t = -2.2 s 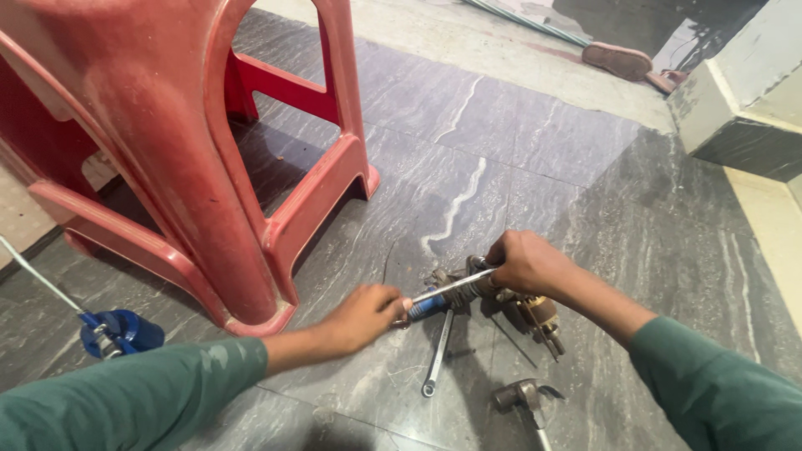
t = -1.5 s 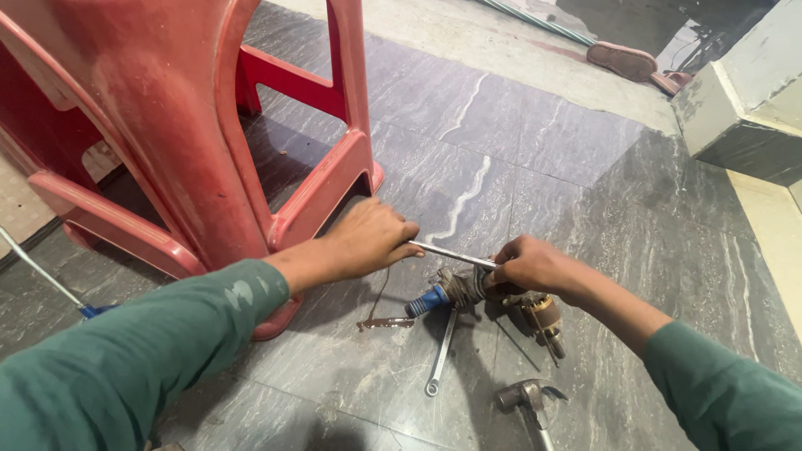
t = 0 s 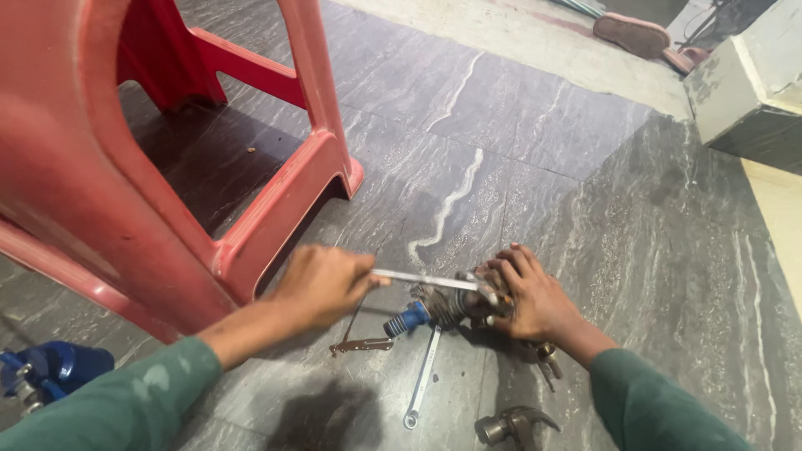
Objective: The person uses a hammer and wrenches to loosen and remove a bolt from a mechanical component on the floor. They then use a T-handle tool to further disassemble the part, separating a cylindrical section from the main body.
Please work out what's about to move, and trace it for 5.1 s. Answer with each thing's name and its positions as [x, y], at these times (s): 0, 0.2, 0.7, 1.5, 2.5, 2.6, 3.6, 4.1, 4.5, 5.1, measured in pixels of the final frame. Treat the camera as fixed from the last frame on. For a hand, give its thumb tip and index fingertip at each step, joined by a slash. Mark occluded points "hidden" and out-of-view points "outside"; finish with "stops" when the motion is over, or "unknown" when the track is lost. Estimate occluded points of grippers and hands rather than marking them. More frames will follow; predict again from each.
metal T-handle wrench: [429, 279] [427, 231] [421, 210] [410, 216] [408, 231] [408, 232] [396, 205] [377, 195] [368, 198] [394, 193]
pump and motor assembly with blue fitting: [470, 304] [471, 286] [468, 270] [474, 271] [475, 278] [474, 277] [457, 261] [442, 254] [442, 254] [459, 250]
left hand: [386, 279]/[364, 281] [388, 229]/[365, 231] [385, 213]/[365, 216] [377, 225]/[361, 233] [379, 245]/[355, 259] [378, 246]/[354, 263] [366, 215]/[337, 221] [348, 207]/[321, 209] [342, 207]/[314, 211] [366, 204]/[333, 211]
right hand: [492, 322]/[491, 258] [488, 306]/[495, 250] [478, 291]/[510, 230] [553, 309]/[555, 286] [524, 301]/[551, 296] [524, 301]/[551, 298] [505, 293]/[529, 293] [489, 278]/[517, 278] [489, 280]/[517, 276] [507, 284]/[531, 283]

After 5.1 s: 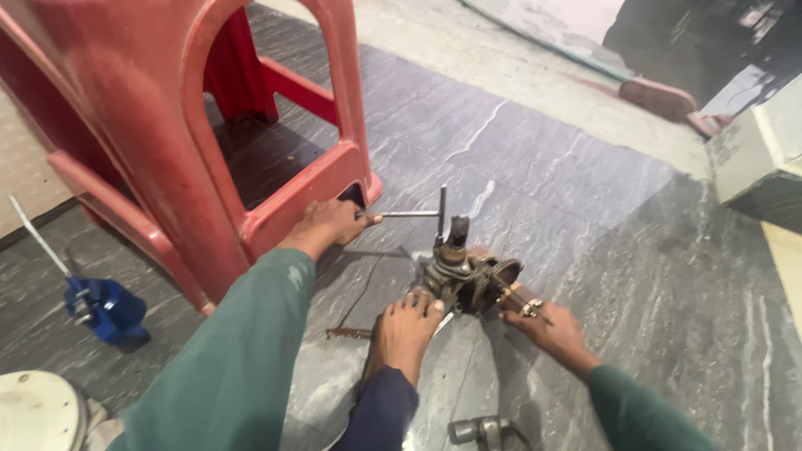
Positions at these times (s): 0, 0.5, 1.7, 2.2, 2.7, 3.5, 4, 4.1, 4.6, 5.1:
metal T-handle wrench: [410, 214] [412, 219] [405, 196] [402, 201] [404, 202] [460, 193] [453, 201] [455, 204] [447, 240] [449, 239]
pump and motor assembly with blue fitting: [466, 278] [472, 277] [470, 264] [471, 264] [469, 264] [468, 253] [469, 271] [469, 271] [456, 285] [455, 295]
left hand: [383, 219]/[354, 223] [383, 222]/[350, 220] [376, 202]/[345, 205] [373, 209]/[341, 215] [381, 211]/[355, 225] [448, 235]/[426, 207] [446, 248]/[451, 236] [446, 249]/[452, 238] [397, 288]/[392, 279] [395, 316]/[404, 290]
right hand: [508, 316]/[535, 320] [504, 315]/[533, 321] [497, 290]/[536, 288] [496, 287]/[536, 282] [487, 290]/[528, 291] [468, 301]/[508, 303] [518, 233]/[526, 236] [481, 212]/[491, 229] [432, 262]/[436, 277] [424, 281]/[444, 291]

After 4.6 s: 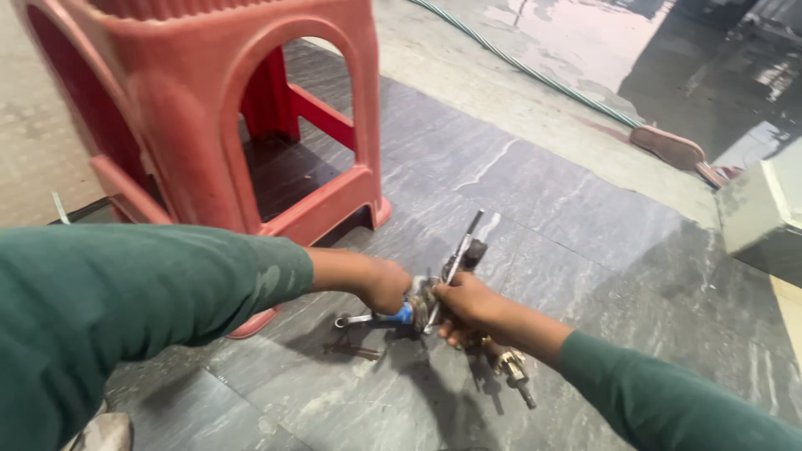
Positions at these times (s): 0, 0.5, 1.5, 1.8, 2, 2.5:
metal T-handle wrench: [452, 268] [455, 267] [485, 269] [482, 264] [479, 269] [493, 268]
pump and motor assembly with blue fitting: [459, 313] [457, 324] [466, 313] [470, 316] [477, 315] [479, 317]
left hand: [400, 311]/[395, 302] [396, 340]/[406, 315] [412, 336]/[417, 309] [453, 312]/[441, 272] [468, 325]/[454, 282] [464, 326]/[441, 285]
right hand: [436, 288]/[439, 303] [427, 306]/[446, 319] [498, 305]/[497, 304] [486, 293]/[485, 298] [507, 297]/[507, 287] [505, 294]/[507, 307]

